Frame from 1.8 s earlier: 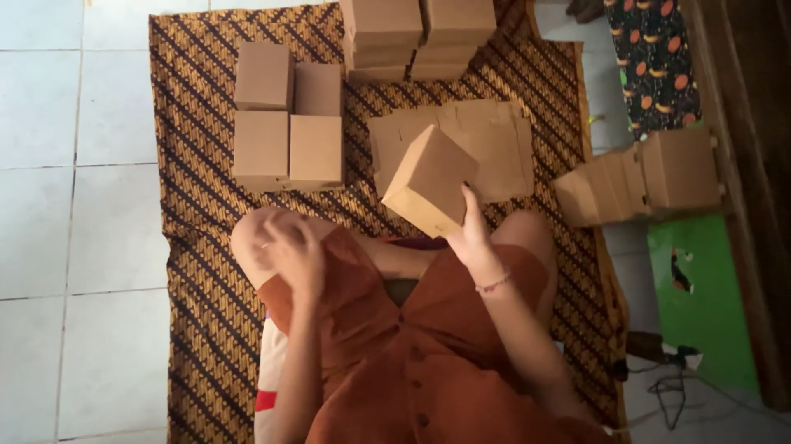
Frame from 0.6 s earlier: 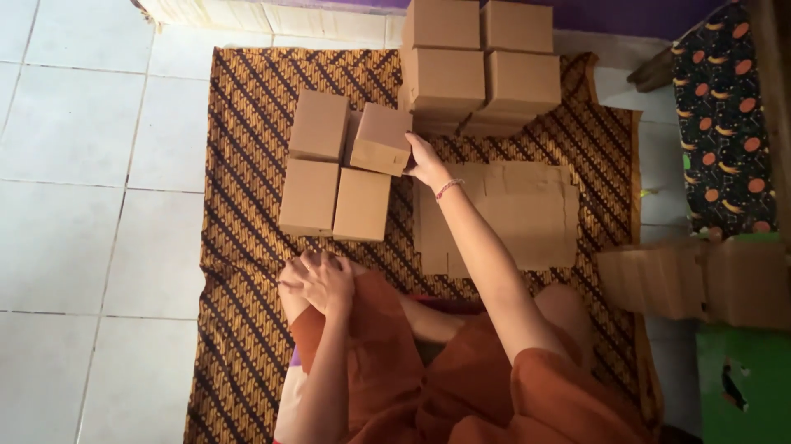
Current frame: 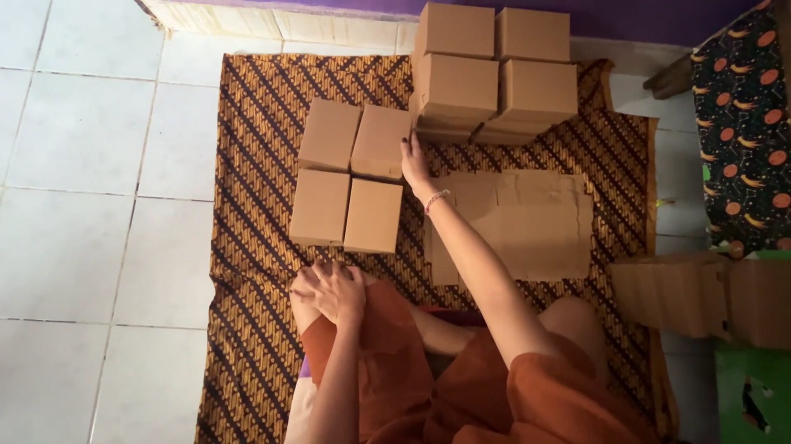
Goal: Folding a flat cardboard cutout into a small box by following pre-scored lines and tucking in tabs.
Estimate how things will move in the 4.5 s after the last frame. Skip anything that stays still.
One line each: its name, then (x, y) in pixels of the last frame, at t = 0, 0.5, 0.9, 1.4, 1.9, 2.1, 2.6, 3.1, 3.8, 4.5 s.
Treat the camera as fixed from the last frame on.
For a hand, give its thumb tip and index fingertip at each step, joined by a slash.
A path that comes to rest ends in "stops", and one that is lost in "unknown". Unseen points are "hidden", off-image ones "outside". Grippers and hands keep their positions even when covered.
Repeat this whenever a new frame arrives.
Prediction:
pre-scored cardboard box cutout: (510, 227) (510, 227) (510, 227) (510, 227) (510, 227) (515, 234) (524, 233) (603, 228) (635, 273) (615, 356)
left hand: (350, 272)/(342, 269) (349, 270)/(343, 268) (351, 269)/(341, 265) (345, 267)/(337, 263) (343, 275)/(334, 268) (340, 275)/(332, 270) (344, 276)/(339, 271) (360, 291)/(357, 283) (560, 308)/(567, 293) (589, 355)/(558, 360)
right hand: (400, 135)/(410, 126) (396, 141)/(406, 126) (419, 161)/(428, 146) (457, 283)/(470, 243) (452, 288)/(465, 250) (456, 282)/(461, 253) (503, 258)/(505, 252) (677, 281)/(683, 270) (735, 342)/(773, 327) (655, 352)/(650, 340)

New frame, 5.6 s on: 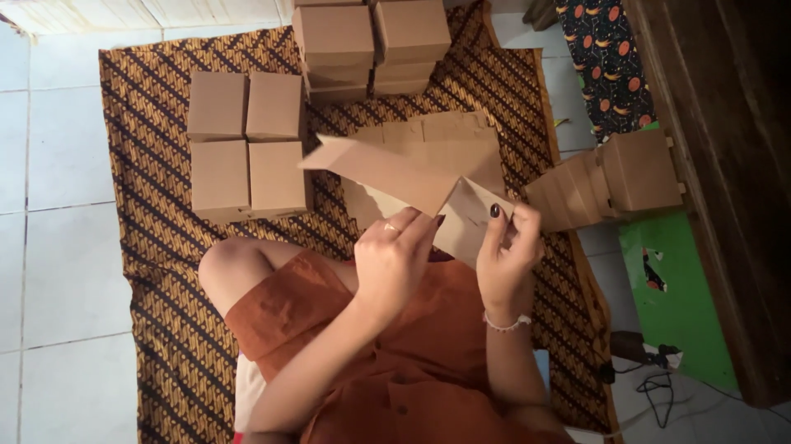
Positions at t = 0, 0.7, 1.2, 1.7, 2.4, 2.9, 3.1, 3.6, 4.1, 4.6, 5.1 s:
pre-scored cardboard box cutout: (408, 185) (398, 197) (400, 198) (398, 202) (395, 196) (391, 198) (390, 198) (389, 195) (402, 158) (444, 174) (436, 186)
left hand: (433, 220)/(435, 221) (436, 231)/(437, 224) (438, 230)/(440, 224) (432, 231)/(437, 222) (430, 226)/(435, 218) (428, 226)/(429, 212) (428, 228)/(427, 211) (428, 230)/(426, 209) (426, 217)/(416, 198) (461, 267)/(474, 263) (393, 222)/(424, 217)
right hand: (498, 207)/(498, 210) (473, 210)/(471, 220) (463, 214)/(465, 223) (458, 213)/(457, 222) (449, 216)/(450, 219) (452, 216)/(454, 215) (454, 218)/(456, 215) (441, 221)/(440, 217) (436, 236)/(420, 224) (463, 237)/(520, 180) (458, 251)/(519, 201)

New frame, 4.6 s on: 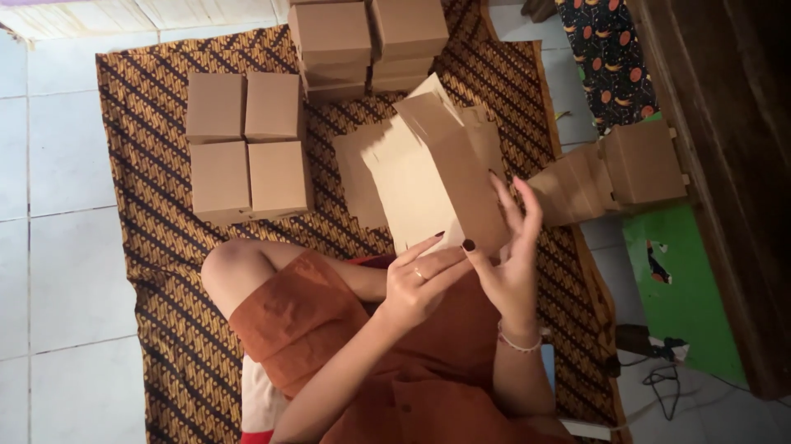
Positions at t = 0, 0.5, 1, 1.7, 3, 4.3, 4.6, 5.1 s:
pre-scored cardboard box cutout: (439, 173) (431, 185) (415, 201) (412, 196) (409, 206) stops
left hand: (458, 267)/(471, 262) (388, 223)/(420, 217) (398, 195)/(406, 212) (450, 227)/(453, 234) (447, 208)/(454, 213) (445, 210)/(452, 212) stops
right hand: (460, 236)/(516, 177) (455, 250)/(516, 198) (450, 248)/(470, 202) (446, 208)/(458, 196) (462, 207)/(466, 208) (464, 214)/(466, 208) (460, 214)/(464, 208) (456, 210)/(459, 206)

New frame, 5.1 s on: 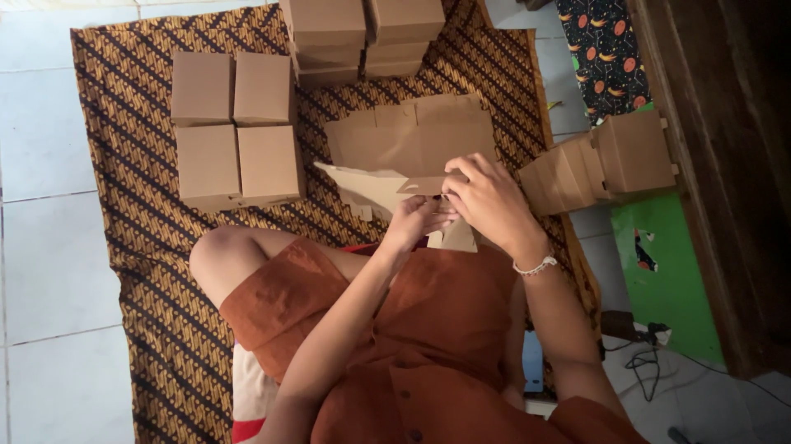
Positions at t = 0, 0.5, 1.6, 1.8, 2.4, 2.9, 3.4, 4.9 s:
pre-scored cardboard box cutout: (402, 195) (404, 198) (420, 190) (423, 190) (426, 188) (418, 201) (430, 208) (427, 201)
left hand: (435, 201)/(441, 201) (434, 197)/(441, 199) (452, 213)/(450, 221) (464, 215)/(461, 219) (469, 240)/(467, 230) (454, 224)/(451, 217) (394, 180)/(414, 194) (440, 210)/(423, 203)
right hand: (452, 198)/(455, 194) (452, 196)/(461, 198) (468, 235)/(459, 219) (461, 235)/(456, 213) (473, 234)/(453, 189) (465, 233)/(450, 193) (455, 238)/(452, 213) (472, 188)/(468, 188)

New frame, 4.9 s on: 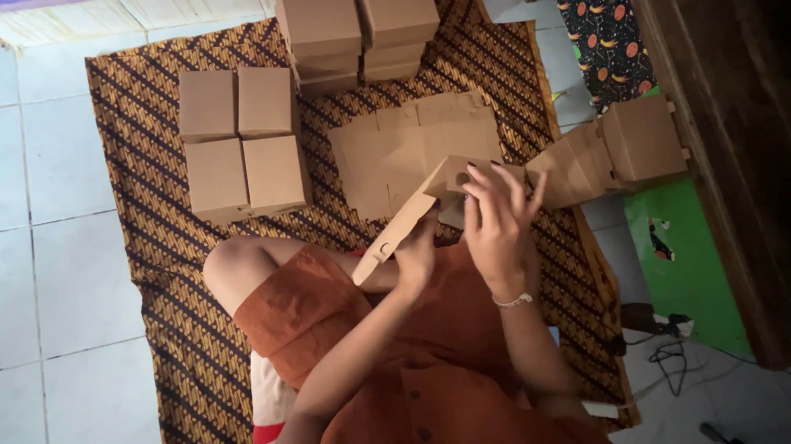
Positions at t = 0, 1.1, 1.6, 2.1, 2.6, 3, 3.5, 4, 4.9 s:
pre-scored cardboard box cutout: (426, 203) (409, 222) (407, 221) (406, 219) stops
left hand: (442, 212)/(424, 205) (421, 238)/(413, 225) (405, 244)/(410, 227) (422, 225)/(426, 216) (420, 221)/(429, 214) (424, 218)/(427, 217) (421, 212)/(419, 218) (406, 228)/(413, 221) (424, 224)/(417, 221)
right hand: (469, 189)/(465, 189) (451, 195)/(451, 191) (446, 196)/(448, 192) (444, 195)/(446, 190) (440, 194)/(440, 190) (435, 197)/(435, 193) (435, 198)/(435, 192) (430, 200)/(432, 195) (428, 199)/(433, 199)

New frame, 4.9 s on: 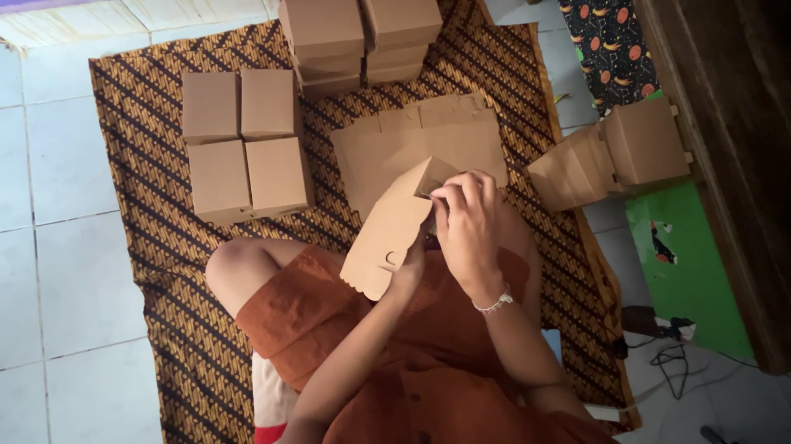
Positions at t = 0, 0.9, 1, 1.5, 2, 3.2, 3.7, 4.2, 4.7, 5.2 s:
pre-scored cardboard box cutout: (403, 218) (405, 194) (405, 194) (397, 174) (395, 199) (376, 208) (374, 198) (372, 198) (382, 215) (383, 213)
left hand: (427, 225)/(420, 221) (417, 199)/(405, 206) (411, 195)/(401, 199) (334, 178)/(351, 177) (319, 201)/(334, 197) (424, 213)/(402, 205) (388, 203)/(384, 198) (383, 195)/(384, 196) (397, 192)/(396, 198) (413, 204)/(416, 208)
right hand: (431, 200)/(436, 200) (432, 227)/(418, 210) (433, 229)/(415, 209) (500, 195)/(521, 156) (421, 212)/(483, 154) (443, 205)/(439, 172) (446, 205)/(421, 193) (446, 209)/(417, 208) (411, 231)/(419, 196) (426, 215)/(429, 213)

